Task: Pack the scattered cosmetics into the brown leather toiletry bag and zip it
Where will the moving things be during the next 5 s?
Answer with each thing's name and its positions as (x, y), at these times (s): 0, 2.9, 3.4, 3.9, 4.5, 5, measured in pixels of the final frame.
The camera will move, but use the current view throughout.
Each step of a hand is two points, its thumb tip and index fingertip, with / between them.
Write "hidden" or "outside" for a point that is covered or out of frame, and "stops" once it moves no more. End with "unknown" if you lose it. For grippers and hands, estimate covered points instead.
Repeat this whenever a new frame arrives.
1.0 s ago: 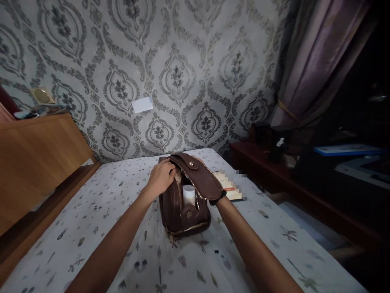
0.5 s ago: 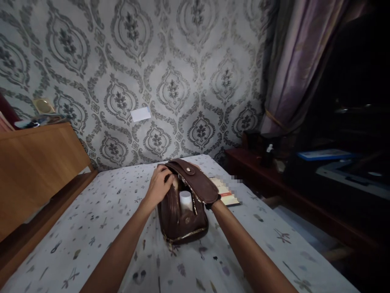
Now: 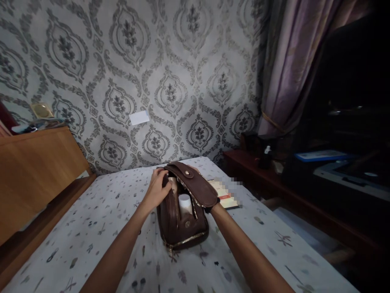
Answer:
left hand: (169, 181)/(171, 173) (175, 186)/(169, 169) (171, 174)/(178, 167) (167, 179)/(175, 174) (165, 181)/(174, 174) (166, 178)/(171, 173)
right hand: (186, 175)/(183, 166) (177, 182)/(176, 167) unknown

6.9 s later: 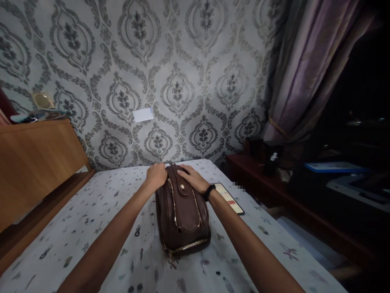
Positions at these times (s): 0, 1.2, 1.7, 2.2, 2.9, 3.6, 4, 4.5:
left hand: (165, 169)/(164, 171) (158, 164)/(160, 171) (167, 165)/(164, 170) (165, 162)/(163, 162) (168, 160)/(166, 162) (178, 161)/(176, 162) (177, 159)/(175, 159) unknown
right hand: (177, 171)/(175, 167) (178, 172)/(175, 166) (177, 173)/(174, 168) (177, 173)/(174, 168) (178, 173)/(174, 168) (178, 174)/(174, 170) (178, 174)/(175, 167) (178, 173)/(180, 160)

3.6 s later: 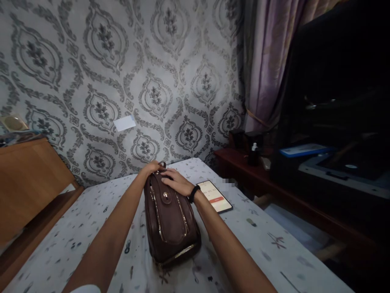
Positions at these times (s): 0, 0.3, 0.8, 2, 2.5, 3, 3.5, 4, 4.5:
right hand: (160, 180)/(157, 176) (160, 180)/(158, 173) (159, 179)/(162, 164) (160, 184)/(161, 177) (164, 187)/(164, 177) (171, 194)/(167, 182) stops

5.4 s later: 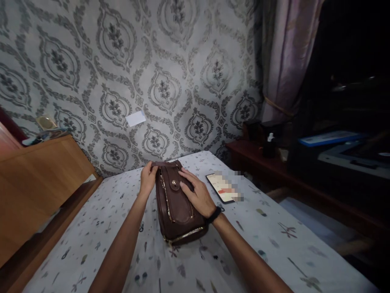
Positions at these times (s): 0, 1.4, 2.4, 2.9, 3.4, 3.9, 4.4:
brown leather toiletry bag: (180, 203) (177, 202) (172, 201) (171, 202) (173, 203) (175, 204) (176, 202)
left hand: (157, 165)/(158, 168) (158, 167)/(159, 171) (159, 169)/(155, 178) (159, 169)/(156, 177) (159, 170)/(156, 178) (166, 172)/(165, 169) (178, 163)/(174, 167)
right hand: (180, 182)/(177, 172) (179, 183)/(176, 173) (166, 200)/(169, 176) (169, 198)/(171, 178) (171, 198)/(172, 178) (178, 197)/(183, 177) (181, 201)/(183, 182)

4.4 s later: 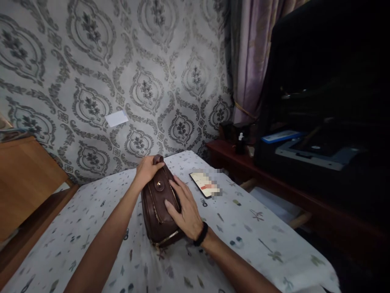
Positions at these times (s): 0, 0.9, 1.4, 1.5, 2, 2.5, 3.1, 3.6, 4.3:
right hand: (167, 201)/(168, 181) (177, 193)/(173, 180) (175, 192)/(175, 178) (162, 205)/(174, 179) (155, 215)/(170, 184) (154, 219)/(162, 191) (182, 197)/(182, 189) (183, 196)/(181, 192) (183, 196)/(181, 192)

